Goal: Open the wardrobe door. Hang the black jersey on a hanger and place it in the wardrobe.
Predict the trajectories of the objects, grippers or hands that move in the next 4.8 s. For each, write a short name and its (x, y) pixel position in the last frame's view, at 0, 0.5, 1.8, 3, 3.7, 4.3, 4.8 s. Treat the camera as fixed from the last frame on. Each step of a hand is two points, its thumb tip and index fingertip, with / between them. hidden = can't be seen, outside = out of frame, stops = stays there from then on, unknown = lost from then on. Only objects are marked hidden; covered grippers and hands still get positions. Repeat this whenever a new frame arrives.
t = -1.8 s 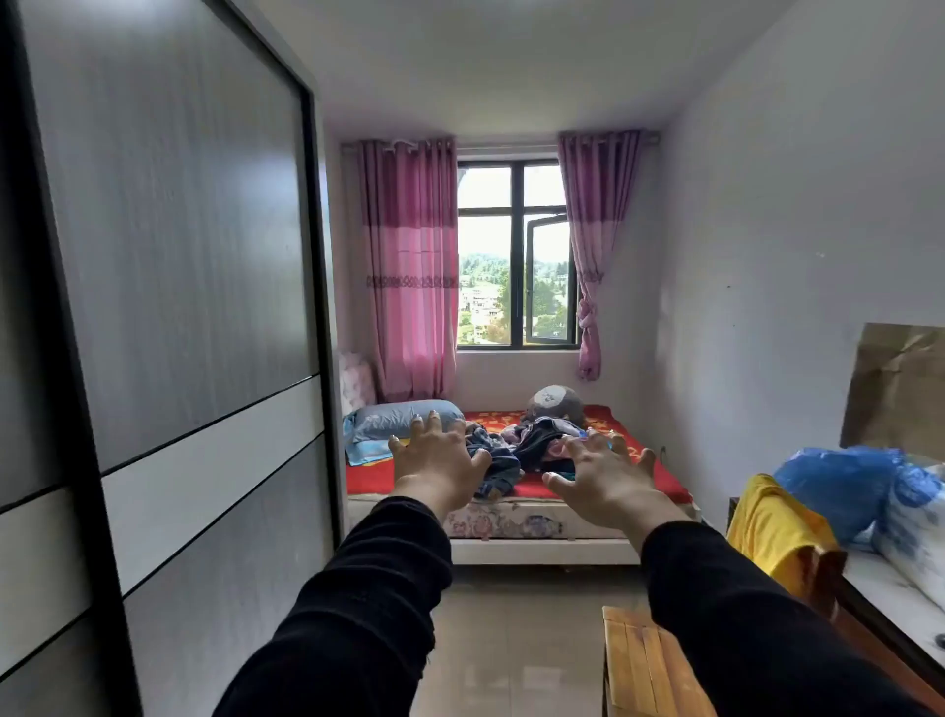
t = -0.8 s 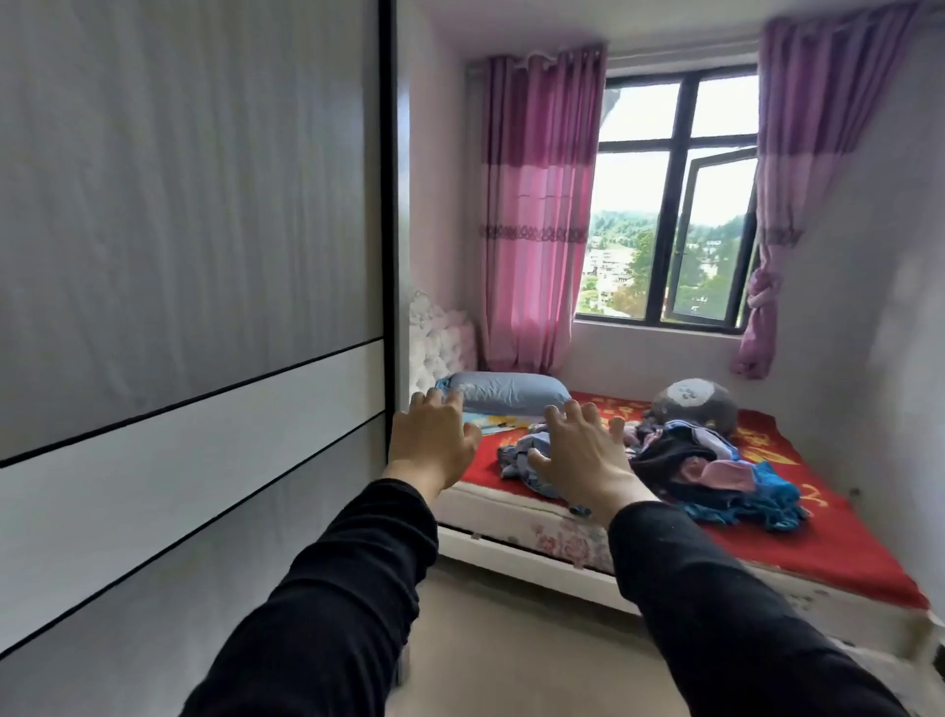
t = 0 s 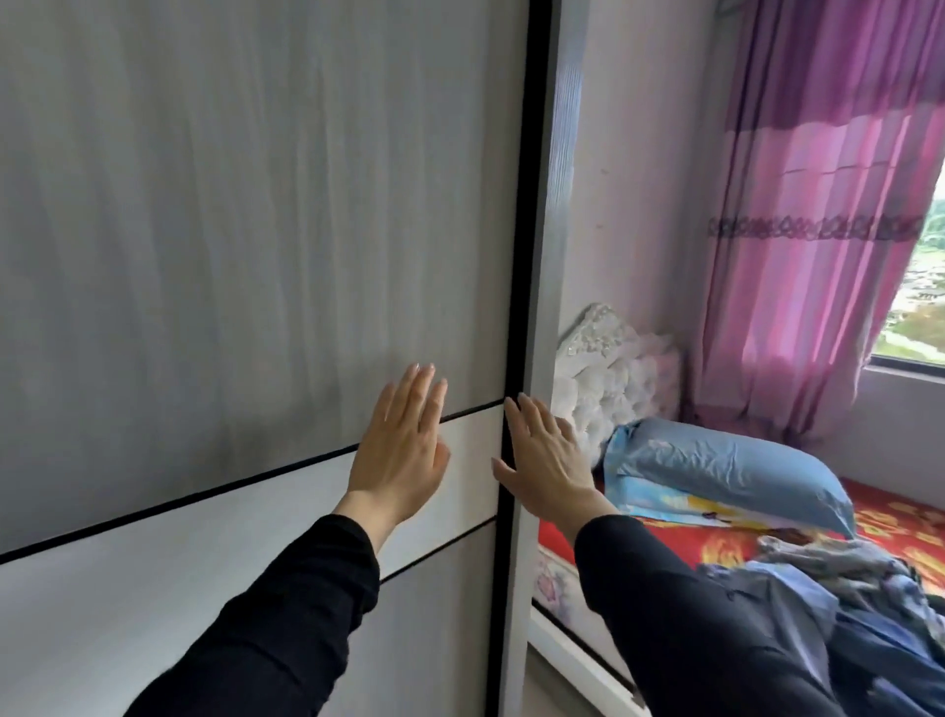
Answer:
gray sliding wardrobe door: (251, 362) (225, 379) outside hidden outside stops
left hand: (434, 432)/(434, 380) (409, 414)/(398, 365) (33, 546)/outside unknown
right hand: (491, 450)/(511, 387) (451, 440)/(452, 363) (162, 544)/(132, 430) outside outside/(89, 643) outside outside

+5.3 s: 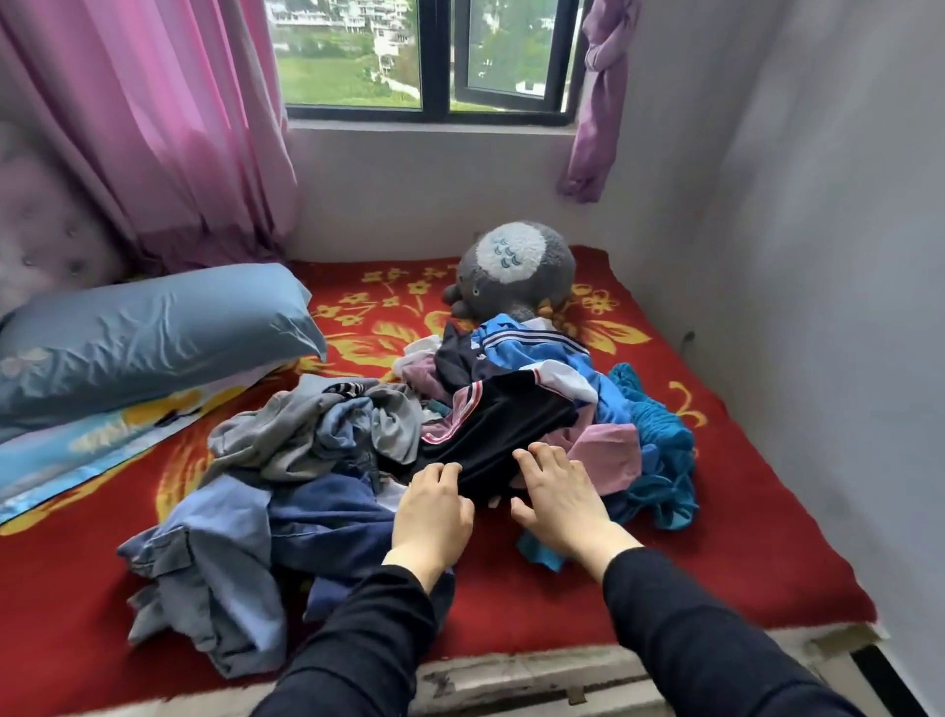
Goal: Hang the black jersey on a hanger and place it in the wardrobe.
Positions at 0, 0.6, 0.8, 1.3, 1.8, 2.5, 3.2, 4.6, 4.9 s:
black number 23 jersey: (495, 426) (495, 426) (499, 423) (509, 437) (505, 451) (381, 419) hidden hidden hidden
left hand: (461, 490)/(456, 456) (477, 408)/(474, 408) (477, 385)/(486, 409) (490, 416)/(492, 426) (470, 434)/(475, 424) (72, 244)/(90, 262) unknown
right hand: (508, 494)/(514, 442) (522, 388)/(522, 359) (519, 394)/(517, 394) (522, 439)/(538, 417) (498, 424)/(461, 396) (259, 206)/(250, 232) unknown

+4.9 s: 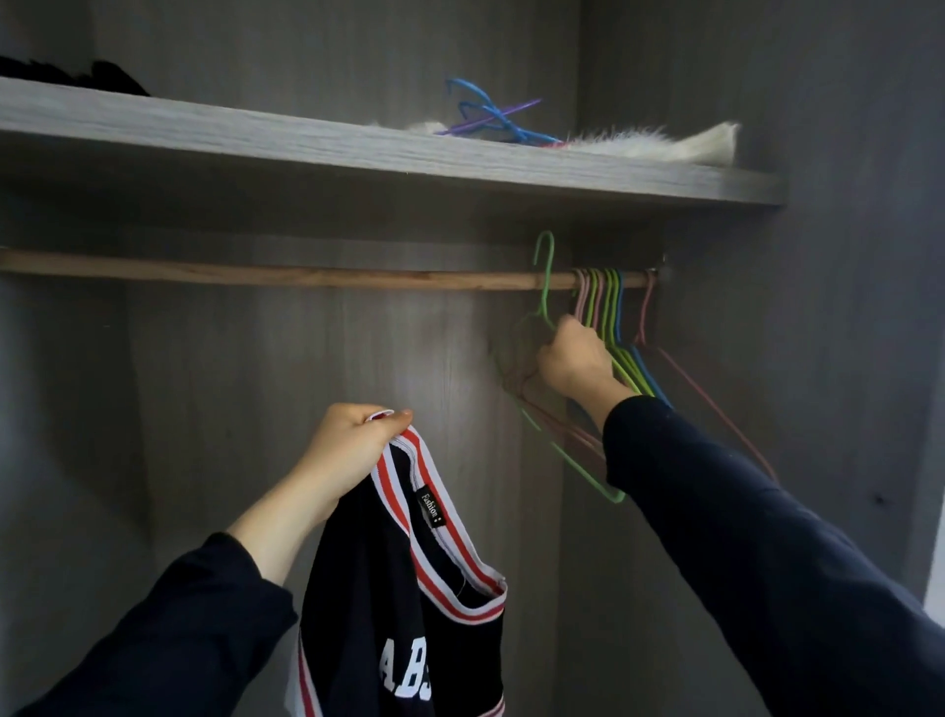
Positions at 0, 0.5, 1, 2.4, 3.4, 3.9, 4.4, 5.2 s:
black number 23 jersey: (396, 606) (371, 705) outside outside (311, 599) (191, 488) (56, 529) (170, 453)
green hanger: (564, 392) (523, 493) (468, 433) (404, 506) (279, 385) (163, 325) (77, 359) (36, 362)
left hand: (411, 409)/(401, 446) (382, 445)/(382, 478) (376, 479)/(371, 511) (290, 494)/(248, 562) (190, 391)/(184, 358) (48, 282)/(42, 240) outside/(34, 258) (206, 312)/(202, 270)
right hand: (555, 348)/(562, 340) (532, 390)/(522, 424) (547, 385)/(528, 412) (373, 493)/(384, 502) (286, 366)/(306, 388) (167, 305)/(187, 295) (78, 343)/(93, 355) (293, 363)/(299, 353)

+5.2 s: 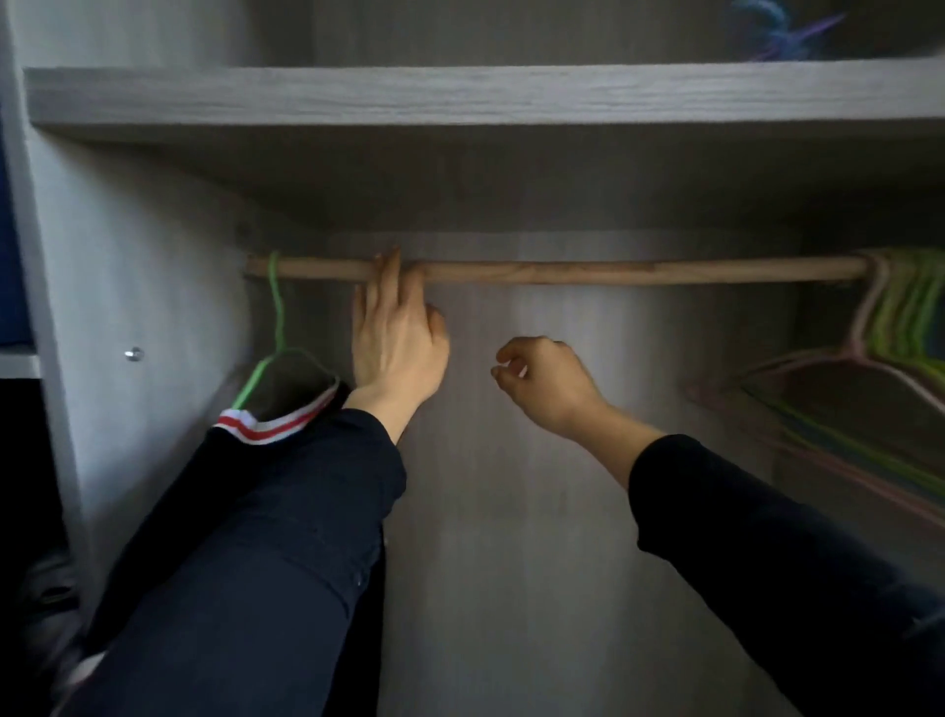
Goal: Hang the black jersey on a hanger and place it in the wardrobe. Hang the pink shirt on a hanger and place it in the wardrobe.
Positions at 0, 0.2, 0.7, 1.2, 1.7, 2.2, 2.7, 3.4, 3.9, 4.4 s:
pink hanger: (849, 384) (849, 384) (849, 384) (829, 385) outside hidden hidden hidden hidden hidden
left hand: (419, 312)/(415, 268) (559, 310)/(555, 257) (648, 323)/(643, 261) (659, 330)/(650, 257) (860, 498)/(823, 430) unknown
right hand: (496, 367)/(497, 355) (651, 372)/(651, 358) (912, 370)/(888, 354) (871, 335)/(857, 332) outside unknown

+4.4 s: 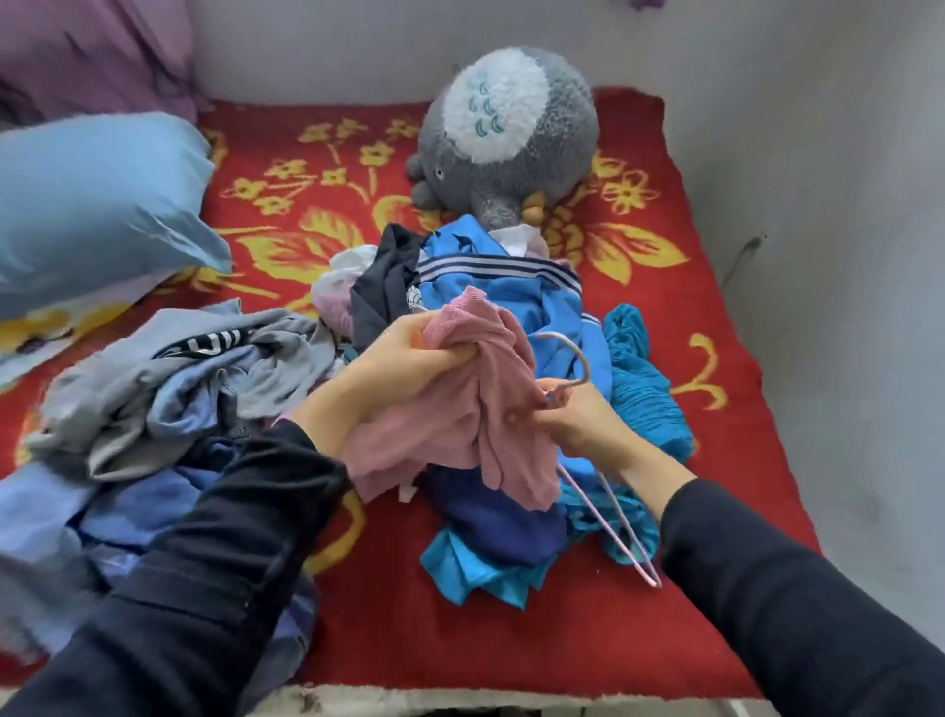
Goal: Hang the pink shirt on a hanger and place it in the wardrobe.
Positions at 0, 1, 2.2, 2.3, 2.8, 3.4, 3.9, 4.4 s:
pink hanger: (583, 451) outside (713, 199) (746, 161) hidden outside hidden outside
pink button-up shirt: (465, 407) (317, 153) (482, 317) (520, 267) outside (667, 314) (723, 76) (510, 315)
left hand: (469, 353)/(482, 344) (342, 214)/(250, 126) outside outside unknown

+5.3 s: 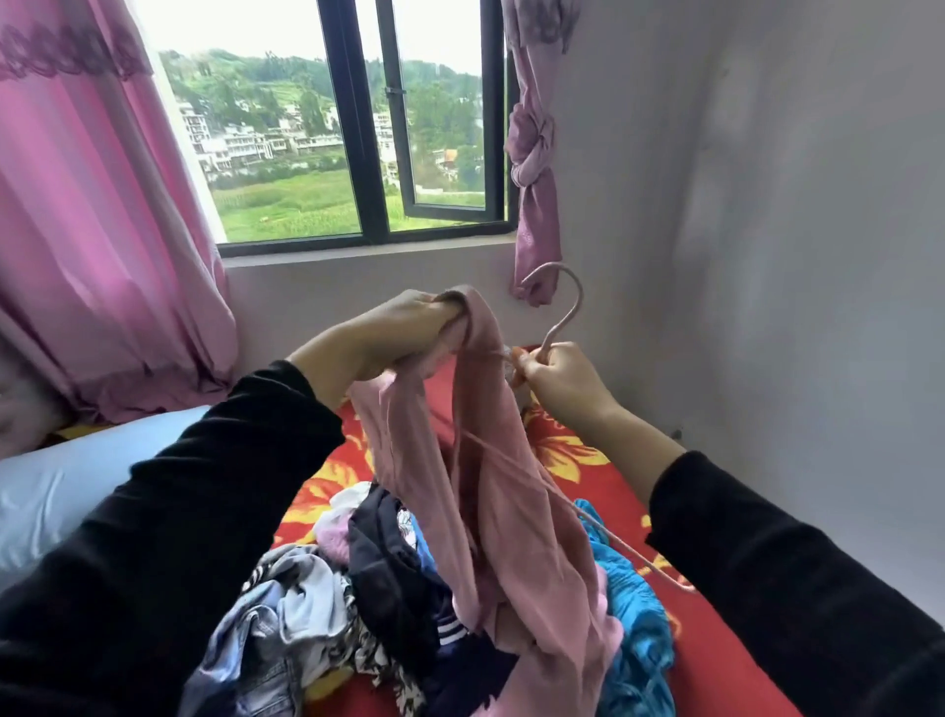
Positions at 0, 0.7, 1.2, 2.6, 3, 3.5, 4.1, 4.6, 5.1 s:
pink hanger: (539, 429) (515, 458) (461, 467) (406, 256) (407, 294) (378, 276) (292, 248) (323, 195) (198, 144)
pink button-up shirt: (495, 510) (480, 548) (485, 555) (377, 436) (384, 440) (393, 460) (342, 422) (383, 397) (269, 411)
left hand: (461, 303)/(466, 340) (409, 343)/(451, 356) (415, 346)/(434, 356) (306, 222)/(301, 216) (311, 252)/(298, 246) (282, 267)/(291, 288) (197, 171)/(212, 181) (71, 147)/(126, 152) outside
right hand: (512, 349)/(510, 389) (467, 421)/(472, 444) (414, 417)/(428, 422) (600, 238)/(597, 234) (551, 211)/(543, 214) (511, 253)/(489, 237) (420, 210)/(426, 256) (358, 120)/(403, 167) (389, 121)/(324, 94)

